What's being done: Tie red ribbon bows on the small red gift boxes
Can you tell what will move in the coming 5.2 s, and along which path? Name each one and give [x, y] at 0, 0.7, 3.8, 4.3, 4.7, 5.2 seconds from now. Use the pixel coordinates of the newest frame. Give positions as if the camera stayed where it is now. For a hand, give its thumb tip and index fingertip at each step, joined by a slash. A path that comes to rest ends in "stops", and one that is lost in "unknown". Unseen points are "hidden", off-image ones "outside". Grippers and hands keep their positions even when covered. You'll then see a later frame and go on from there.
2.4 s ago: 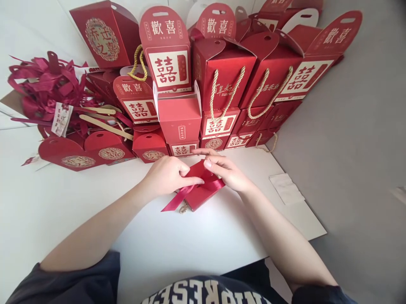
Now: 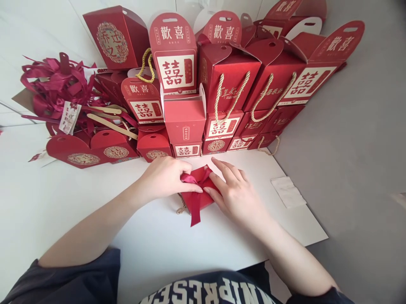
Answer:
small red gift box with double-happiness label: [185, 120] [185, 120] [185, 120] [162, 170] [192, 187] [200, 206]
left hand: [204, 190]/[179, 182] [199, 190]/[175, 181] [166, 108]/[149, 101] [146, 134]/[125, 152] [183, 179]/[185, 166] [190, 211]/[207, 204]
right hand: [207, 187]/[207, 175] [207, 196]/[209, 172] [206, 182]/[203, 186] [218, 165]/[214, 169] [212, 186]/[201, 177] [211, 214]/[215, 207]

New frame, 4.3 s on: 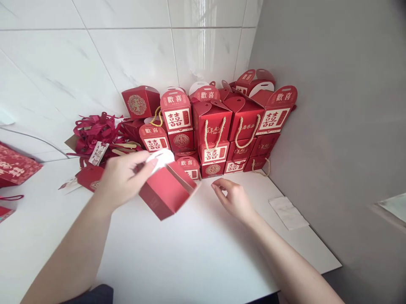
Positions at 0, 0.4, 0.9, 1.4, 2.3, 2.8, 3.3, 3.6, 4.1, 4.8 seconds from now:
small red gift box with double-happiness label: [166, 187] [191, 206] [198, 223] [193, 206] [195, 200] [194, 198] [193, 195] stops
red satin ribbon: hidden hidden hidden hidden hidden [90, 144] [111, 125] [173, 175] [206, 198] [200, 211]
red satin ribbon: hidden hidden hidden hidden hidden hidden hidden [164, 201] [197, 240] [197, 238]
left hand: [157, 162]/[142, 175] [184, 199]/[186, 187] [190, 229]/[205, 222] [178, 230]/[190, 202] [185, 194]/[186, 185] [99, 145]/[97, 147] [119, 132]/[115, 122] [171, 175]/[166, 159] [195, 219]/[194, 218] [173, 219]/[180, 208]
right hand: [215, 186]/[212, 190] [208, 203]/[198, 195] [207, 229]/[209, 221] [210, 217]/[200, 192] [204, 201]/[194, 195] [202, 205]/[194, 193] [202, 206]/[194, 191] [202, 206]/[195, 191] [221, 187]/[213, 188] [241, 170]/[238, 174]

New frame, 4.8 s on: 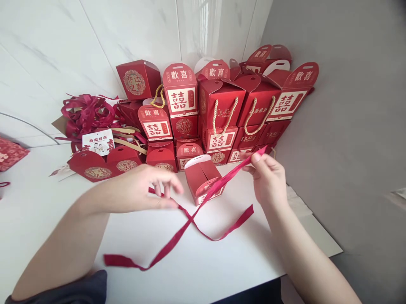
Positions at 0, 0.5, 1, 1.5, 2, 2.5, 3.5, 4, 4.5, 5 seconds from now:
red satin ribbon: [206, 198] [202, 212] [225, 240] [235, 237] [232, 236] [214, 209] [202, 208] [203, 206] [204, 175] [203, 170]
left hand: [179, 206]/[186, 195] [218, 204]/[216, 209] [185, 257]/[194, 260] [206, 178]/[208, 181] [214, 177]/[210, 188] [197, 163]/[198, 151] [197, 161]/[198, 156] [187, 150]/[192, 147] [137, 142]/[136, 140] [190, 160]/[187, 165]
right hand: [253, 155]/[248, 160] [236, 167]/[234, 176] [268, 145]/[265, 153] [212, 192]/[221, 205] [211, 188]/[217, 198] [214, 156]/[205, 158] [215, 157]/[203, 168] [215, 158]/[201, 169] [221, 164]/[225, 172] [222, 174]/[222, 177]

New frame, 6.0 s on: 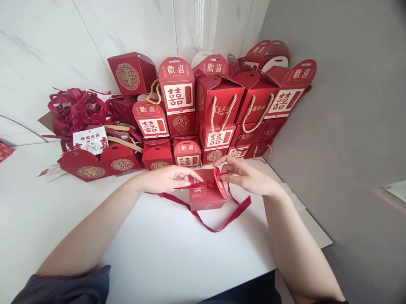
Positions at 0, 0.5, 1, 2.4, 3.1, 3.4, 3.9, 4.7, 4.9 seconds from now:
small red gift box with double-happiness label: [207, 189] [210, 183] [210, 183] [210, 183] [210, 183] [210, 183] [210, 183] [215, 186] [215, 186]
red satin ribbon: [206, 182] [205, 172] [208, 174] [203, 155] [208, 158] [210, 159] [213, 158] [256, 133] [257, 132]
left hand: [194, 185]/[201, 184] [177, 177]/[173, 186] [173, 167]/[178, 166] [209, 134]/[200, 136] [217, 142]/[204, 131] [219, 145]/[206, 132] [220, 151]/[221, 143] [216, 188]/[224, 170] [216, 187]/[220, 170]
right hand: [222, 176]/[216, 168] [237, 163]/[237, 155] [239, 139]/[237, 141] [210, 150]/[213, 156] [211, 137]/[218, 138] [211, 137]/[216, 138] [215, 132]/[220, 137] [275, 104]/[285, 100] [279, 98]/[285, 99]

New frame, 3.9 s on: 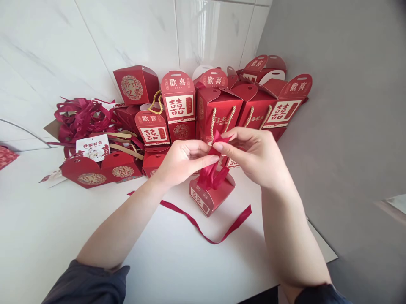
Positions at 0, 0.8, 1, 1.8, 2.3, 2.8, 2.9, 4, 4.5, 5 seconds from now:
small red gift box with double-happiness label: [211, 193] [215, 196] [216, 195] [218, 195] [217, 204] [211, 209] [211, 210] [213, 209] [212, 205] [207, 212]
red satin ribbon: [213, 169] [254, 149] [255, 147] [255, 147] [220, 150] [210, 182] [210, 182] [249, 178] [203, 210] [188, 215]
left hand: [220, 162]/[221, 154] [216, 197]/[225, 179] [216, 197]/[221, 179] [222, 193]/[225, 192] [220, 201]/[221, 198] [216, 204]/[220, 200] [216, 204]/[219, 201] [219, 204]/[215, 204] [218, 193]/[212, 203] [216, 199]/[206, 201]
right hand: [215, 145]/[220, 148] [272, 122]/[281, 120] [277, 115]/[282, 119] [271, 122]/[279, 118] [220, 105]/[226, 118] [221, 197]/[211, 191] [217, 195]/[207, 187] [274, 158]/[274, 161] [179, 251]/[170, 249] [199, 198]/[199, 199]

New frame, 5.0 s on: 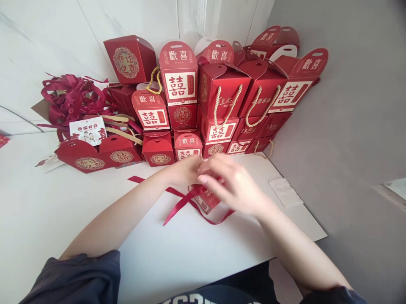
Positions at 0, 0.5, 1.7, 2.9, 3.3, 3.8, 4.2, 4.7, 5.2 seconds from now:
small red gift box with double-happiness label: [208, 194] [207, 194] [203, 195] [211, 184] stops
red satin ribbon: [189, 197] [193, 191] [204, 184] [211, 179] [216, 182] [217, 181] [217, 178] [218, 178] [223, 166]
left hand: [217, 182]/[206, 184] [213, 188]/[200, 193] [200, 191]/[198, 193] [205, 172]/[205, 173] [207, 175]/[208, 177] [208, 176]/[208, 178] [207, 174]/[207, 176] stops
right hand: [200, 180]/[200, 182] [211, 180]/[215, 184] [210, 186]/[212, 184] [211, 174]/[206, 174] [219, 173]/[218, 169] [218, 174]/[216, 165] [218, 175]/[216, 164] [219, 173]/[219, 165] [252, 156]/[247, 146]

